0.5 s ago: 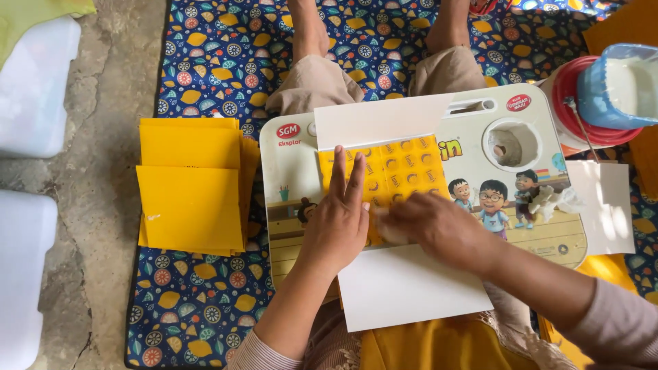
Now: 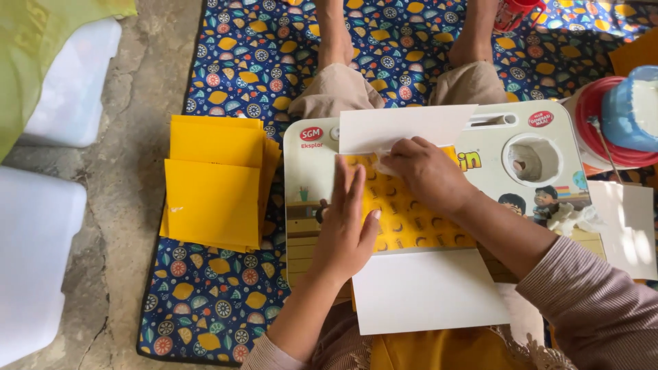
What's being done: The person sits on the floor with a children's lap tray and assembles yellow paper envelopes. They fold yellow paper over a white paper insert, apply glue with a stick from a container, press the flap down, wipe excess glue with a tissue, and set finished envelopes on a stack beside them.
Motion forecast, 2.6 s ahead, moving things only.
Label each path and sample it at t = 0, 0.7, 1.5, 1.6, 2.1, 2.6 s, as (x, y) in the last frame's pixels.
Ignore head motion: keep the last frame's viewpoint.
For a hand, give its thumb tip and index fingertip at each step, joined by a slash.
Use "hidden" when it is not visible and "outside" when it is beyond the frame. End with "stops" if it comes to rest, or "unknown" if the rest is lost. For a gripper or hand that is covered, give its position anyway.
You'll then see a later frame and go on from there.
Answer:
crumpled white tissue: (385, 162) (347, 180) (453, 200) (472, 189) (490, 179) (483, 176)
left hand: (372, 210)/(362, 162) (361, 229)/(343, 189) (362, 226)/(346, 185) stops
right hand: (397, 169)/(386, 166) (362, 187)/(349, 181) (472, 210)/(461, 195) (490, 200)/(480, 182) (501, 192)/(513, 173) (504, 187)/(503, 173)

